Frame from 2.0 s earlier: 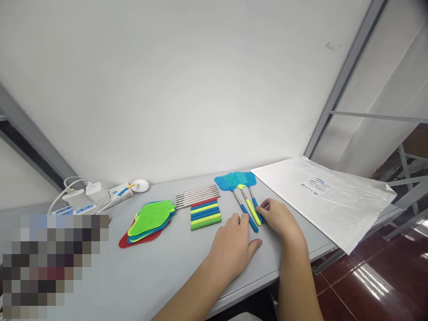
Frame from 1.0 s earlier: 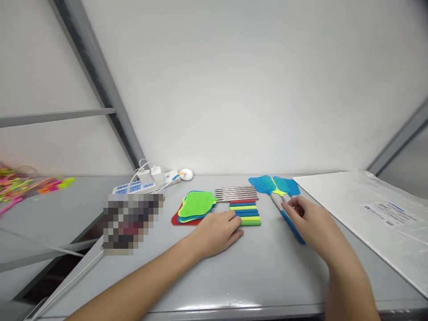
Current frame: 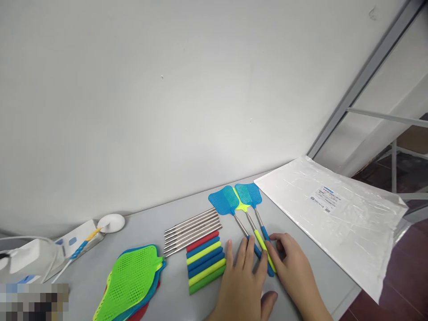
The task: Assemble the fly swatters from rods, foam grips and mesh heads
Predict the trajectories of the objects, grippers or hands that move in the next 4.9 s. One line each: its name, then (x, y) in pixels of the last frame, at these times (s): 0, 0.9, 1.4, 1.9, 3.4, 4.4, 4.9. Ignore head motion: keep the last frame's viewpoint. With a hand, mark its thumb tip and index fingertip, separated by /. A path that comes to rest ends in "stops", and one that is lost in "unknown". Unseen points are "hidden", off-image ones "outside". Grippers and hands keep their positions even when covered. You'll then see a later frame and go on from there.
blue fly swatter: (241, 226) (243, 230) (243, 231) (238, 245) stops
blue fly swatter: (259, 218) (259, 220) (259, 222) (257, 228) stops
green foam grip: (207, 282) (207, 282) (207, 282) (207, 282) (207, 282) outside outside
telescopic metal rod: hidden hidden hidden hidden (252, 278) (213, 304) outside
left hand: (272, 298)/(269, 254) (273, 284)/(269, 253) (276, 285)/(271, 253) (216, 317)/(216, 296) outside/(189, 314) outside outside
right hand: (268, 243)/(269, 243) (267, 245)/(269, 243) (269, 245)/(270, 243) (224, 249)/(224, 247) (253, 280)/(253, 271) (216, 304)/(208, 308) outside

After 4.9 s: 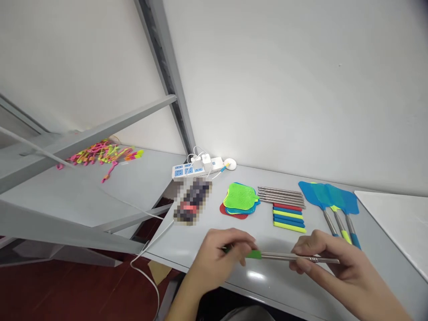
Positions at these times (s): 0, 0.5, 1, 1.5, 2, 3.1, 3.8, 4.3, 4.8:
green foam grip: (242, 253) (222, 241) (232, 237) (228, 237) (209, 239) (204, 241) (218, 214) (222, 222) (245, 243)
telescopic metal rod: (298, 258) (257, 241) (260, 234) (251, 234) (214, 217) (210, 219) (222, 196) (229, 202) (266, 235)
green mesh swatter head: (241, 197) (241, 197) (241, 197) (241, 197) (238, 198) (239, 202) (242, 199) (348, 193) (306, 217)
left hand: (249, 243)/(255, 244) (204, 210)/(226, 222) (212, 209)/(233, 221) (213, 209)/(229, 222) (213, 238)/(218, 249) (210, 237)/(212, 247) (223, 211)/(227, 218) (229, 218)/(231, 221) (253, 243)/(247, 252)
right hand: (298, 258)/(298, 257) (264, 245)/(264, 251) (265, 237)/(261, 238) (257, 236)/(255, 239) (235, 211)/(236, 187) (244, 212)/(236, 210) (249, 208)/(242, 205) (358, 200)/(344, 202) (311, 221)/(302, 238)

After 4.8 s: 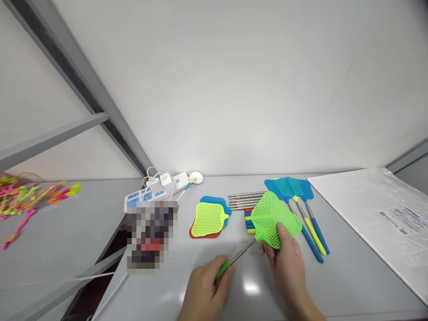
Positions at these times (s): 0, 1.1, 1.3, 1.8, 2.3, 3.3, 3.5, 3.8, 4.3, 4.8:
green foam grip: (222, 270) (224, 271) (224, 272) (226, 262) (219, 269) (189, 275) (178, 258) (119, 268) (106, 272) (90, 274)
telescopic metal rod: (241, 252) (244, 253) (246, 254) (244, 247) (259, 247) (268, 246) (262, 241) (266, 235) (270, 237) (253, 244)
green mesh swatter head: (275, 219) (285, 223) (287, 223) (285, 216) (302, 228) (352, 223) (373, 230) (408, 213) outside outside
left hand: (230, 268)/(225, 281) (232, 268)/(228, 283) (236, 268)/(232, 285) (237, 261)/(232, 278) (226, 278)/(231, 258) (230, 247)/(241, 248) (211, 240)/(222, 243) (159, 244)/(170, 248) (151, 243)/(161, 255) (132, 255)/(128, 264)
right hand: (278, 224)/(274, 245) (281, 231)/(275, 250) (283, 229)/(276, 250) (277, 224)/(278, 244) (270, 233)/(273, 253) (271, 224)/(270, 247) (276, 223)/(283, 250) (330, 205)/(335, 228) (311, 211)/(316, 240) (342, 214)/(341, 237)

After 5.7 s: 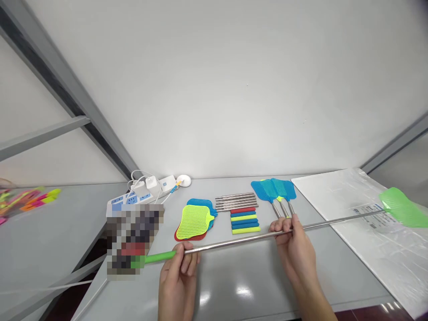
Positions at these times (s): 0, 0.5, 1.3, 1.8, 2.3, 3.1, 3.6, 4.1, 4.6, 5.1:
green foam grip: (154, 259) (198, 262) (143, 277) (142, 270) (174, 261) (312, 220) (296, 221) (300, 222) hidden hidden
telescopic metal rod: (278, 233) (289, 234) (235, 250) (215, 239) (212, 246) (302, 201) (288, 207) (289, 209) hidden hidden
green mesh swatter head: (406, 208) (377, 208) (316, 226) (281, 213) (256, 227) (288, 172) (278, 187) (278, 188) (281, 191) (281, 191)
yellow foam grip: (246, 230) (246, 230) (246, 230) (246, 230) (246, 230) (246, 230) (246, 230) (246, 230) (246, 230) (253, 258)
left hand: (178, 243)/(185, 247) (192, 243)/(205, 256) (154, 255)/(180, 265) (148, 251)/(161, 257) (166, 248)/(179, 258) (217, 243)/(217, 245) unknown
right hand: (294, 214)/(289, 231) (256, 228)/(239, 238) (255, 226)/(233, 231) (286, 210)/(274, 202) (253, 225)/(238, 215) (300, 211)/(299, 207) (291, 214)/(290, 212) (289, 209)/(289, 206) (232, 193)/(232, 197) (236, 189)/(235, 191)

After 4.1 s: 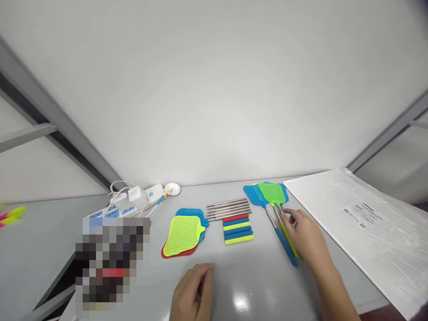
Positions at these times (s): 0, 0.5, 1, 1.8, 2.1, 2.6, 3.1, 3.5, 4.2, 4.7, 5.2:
green foam grip: (294, 228) hidden hidden (296, 240) stops
yellow foam grip: (239, 240) (239, 240) (248, 273) outside hidden outside hidden hidden hidden outside (192, 313)
telescopic metal rod: hidden hidden (226, 198) outside hidden hidden hidden hidden hidden outside (155, 262)
left hand: (214, 272)/(218, 272) (230, 264)/(233, 244) (235, 278)/(235, 274) outside outside outside unknown
right hand: (283, 215)/(283, 211) (224, 201)/(225, 204) (228, 197)/(228, 198) outside unknown

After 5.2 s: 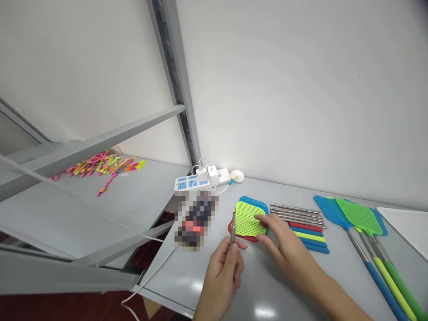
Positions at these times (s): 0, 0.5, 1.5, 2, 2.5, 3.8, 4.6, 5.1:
yellow foam grip: (268, 289) (237, 259) hidden hidden hidden hidden hidden hidden
telescopic metal rod: (233, 228) (248, 236) (297, 210) (289, 211) (288, 212) (345, 276) outside outside
yellow mesh swatter head: (250, 219) (248, 222) (381, 200) (355, 197) (353, 194) (396, 236) outside hidden
left hand: (238, 244)/(247, 247) (246, 246)/(248, 260) (290, 217)/(287, 221) (282, 218)/(280, 220) (284, 219)/(282, 223) (341, 279)/(346, 312) outside unknown
right hand: (257, 235)/(253, 220) (252, 236)/(250, 221) (355, 209)/(340, 213) (340, 209)/(322, 214) (338, 208)/(323, 219) (371, 256)/(382, 294) outside unknown

